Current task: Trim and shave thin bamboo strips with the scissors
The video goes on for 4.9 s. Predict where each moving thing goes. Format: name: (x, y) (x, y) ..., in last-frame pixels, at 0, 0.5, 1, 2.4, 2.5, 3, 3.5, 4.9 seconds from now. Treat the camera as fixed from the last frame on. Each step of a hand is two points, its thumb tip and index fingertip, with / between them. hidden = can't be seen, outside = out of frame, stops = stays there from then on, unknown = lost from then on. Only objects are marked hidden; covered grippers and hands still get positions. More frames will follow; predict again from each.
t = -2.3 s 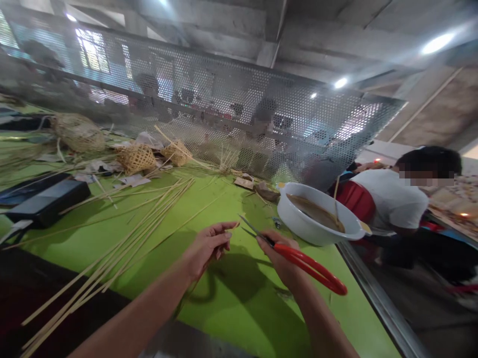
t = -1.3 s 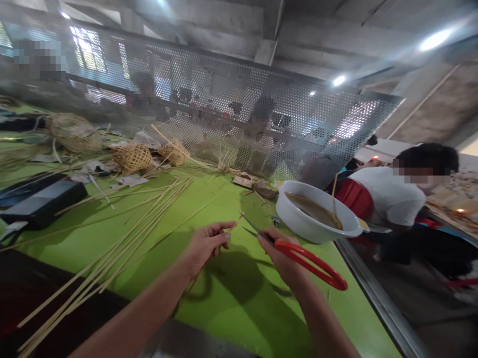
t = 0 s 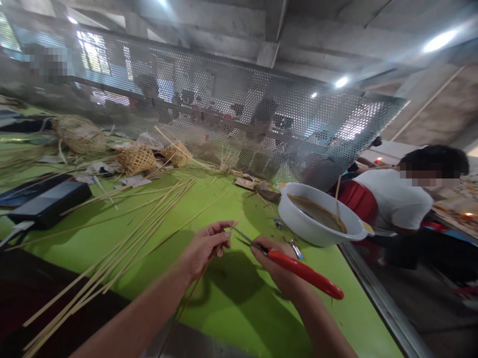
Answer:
red and yellow handled scissors: (285, 261) (290, 256) (287, 259) (290, 257) (292, 258) (288, 260) (297, 255) (286, 260)
thin bamboo strip: (203, 271) (204, 271) (204, 271) (213, 280) (206, 273) (203, 272) (214, 274) (218, 234)
right hand: (254, 248)/(257, 257) (257, 244)/(258, 252) (256, 245)/(258, 253) (259, 240)/(260, 247) (260, 240)/(261, 247) (257, 244)/(258, 250) (265, 236)/(266, 243) (259, 241)/(261, 251)

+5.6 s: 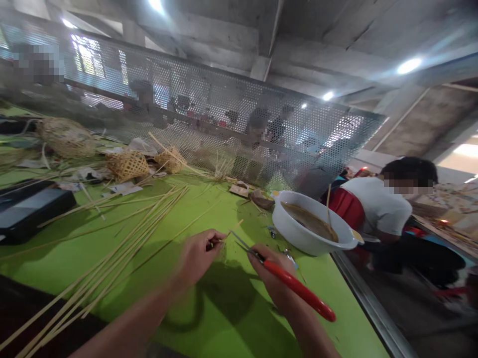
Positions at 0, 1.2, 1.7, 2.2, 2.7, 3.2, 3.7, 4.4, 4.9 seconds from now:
red and yellow handled scissors: (281, 273) (278, 281) (284, 274) (282, 275) (281, 277) (284, 275) (280, 281) (275, 287) (283, 276)
thin bamboo strip: (211, 246) (202, 264) (199, 271) (202, 266) (196, 275) (197, 274) (194, 277) stops

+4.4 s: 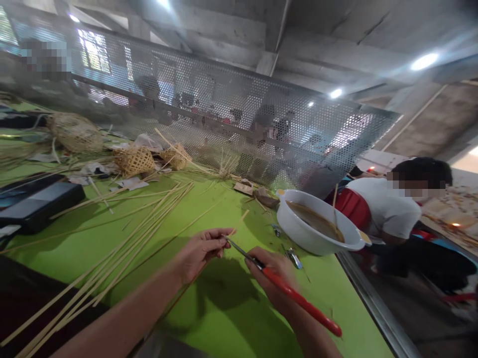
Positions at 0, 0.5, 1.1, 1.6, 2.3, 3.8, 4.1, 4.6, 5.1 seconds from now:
red and yellow handled scissors: (280, 283) (288, 273) (287, 275) (288, 276) (283, 282) (283, 280) (283, 278) (289, 275) (281, 286)

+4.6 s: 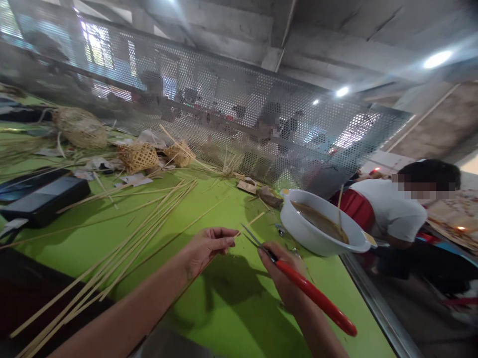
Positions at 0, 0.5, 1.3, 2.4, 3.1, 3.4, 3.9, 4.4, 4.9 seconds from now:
red and yellow handled scissors: (294, 276) (286, 287) (291, 282) (265, 288) (263, 276) (269, 276) (260, 276) (259, 274) (269, 264)
left hand: (236, 243)/(236, 235) (233, 240)/(235, 233) (235, 241)/(236, 234) (231, 239)/(235, 230) (229, 238)/(235, 229) stops
right hand: (259, 252)/(258, 258) (257, 255)/(256, 261) (256, 255)/(255, 261) (253, 255)/(250, 258) (259, 247)/(255, 246) (263, 244)/(259, 244) (254, 250)/(250, 247) (256, 245)/(253, 246) (266, 241)/(264, 247)

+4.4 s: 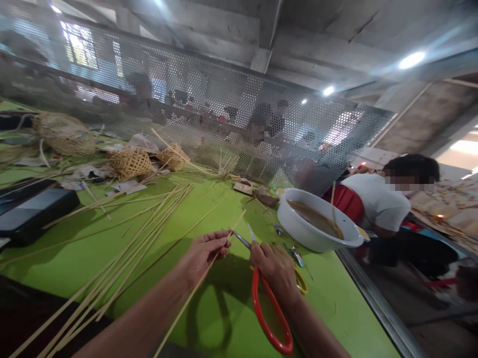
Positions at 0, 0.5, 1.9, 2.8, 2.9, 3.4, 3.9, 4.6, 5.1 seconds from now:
red and yellow handled scissors: (261, 276) (271, 266) (279, 267) (278, 257) (284, 255) (269, 273) (284, 268) (275, 252) (277, 259)
thin bamboo strip: (205, 274) (204, 274) (210, 267) (209, 268) (211, 265) (209, 267) (207, 268) (215, 262) (221, 258)
left hand: (226, 242)/(231, 235) (228, 243)/(231, 236) (227, 245)/(233, 230) (228, 246)/(235, 235) (227, 246)/(234, 233) (230, 243)/(237, 234) (228, 244)/(234, 233) (232, 245)/(235, 242) (239, 245)/(238, 244)
right hand: (256, 247)/(254, 248) (266, 243)/(264, 249) (270, 239)/(266, 242) (274, 236)/(272, 241) (276, 234)/(274, 239) (261, 244)/(256, 248) (271, 239)/(269, 242) (277, 239)/(273, 236) (278, 254)/(264, 238)

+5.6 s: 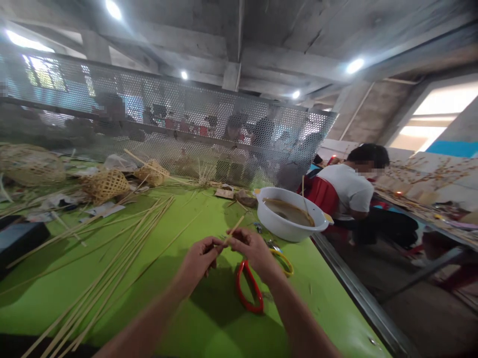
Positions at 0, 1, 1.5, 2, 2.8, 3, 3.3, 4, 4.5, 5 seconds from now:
red and yellow handled scissors: (252, 271) (252, 271) (248, 259) (246, 257) (251, 233) (256, 235) (254, 246) (264, 241) (268, 249) (274, 248)
thin bamboo strip: (213, 257) (214, 256) (200, 253) (194, 255) (190, 257) (192, 254) (195, 251) (196, 256) (198, 259) (199, 261)
left hand: (223, 246)/(225, 248) (235, 237)/(232, 239) (218, 229)/(223, 224) (215, 226)/(220, 221) (209, 223)/(212, 218) unknown
right hand: (232, 239)/(229, 236) (239, 222)/(237, 224) (257, 249)/(244, 240) (260, 253)/(249, 250) (262, 240)/(261, 233) (263, 239)/(268, 233) (254, 243)/(256, 232) (247, 233)/(246, 239) (247, 240)/(247, 245) (250, 240)/(250, 244)

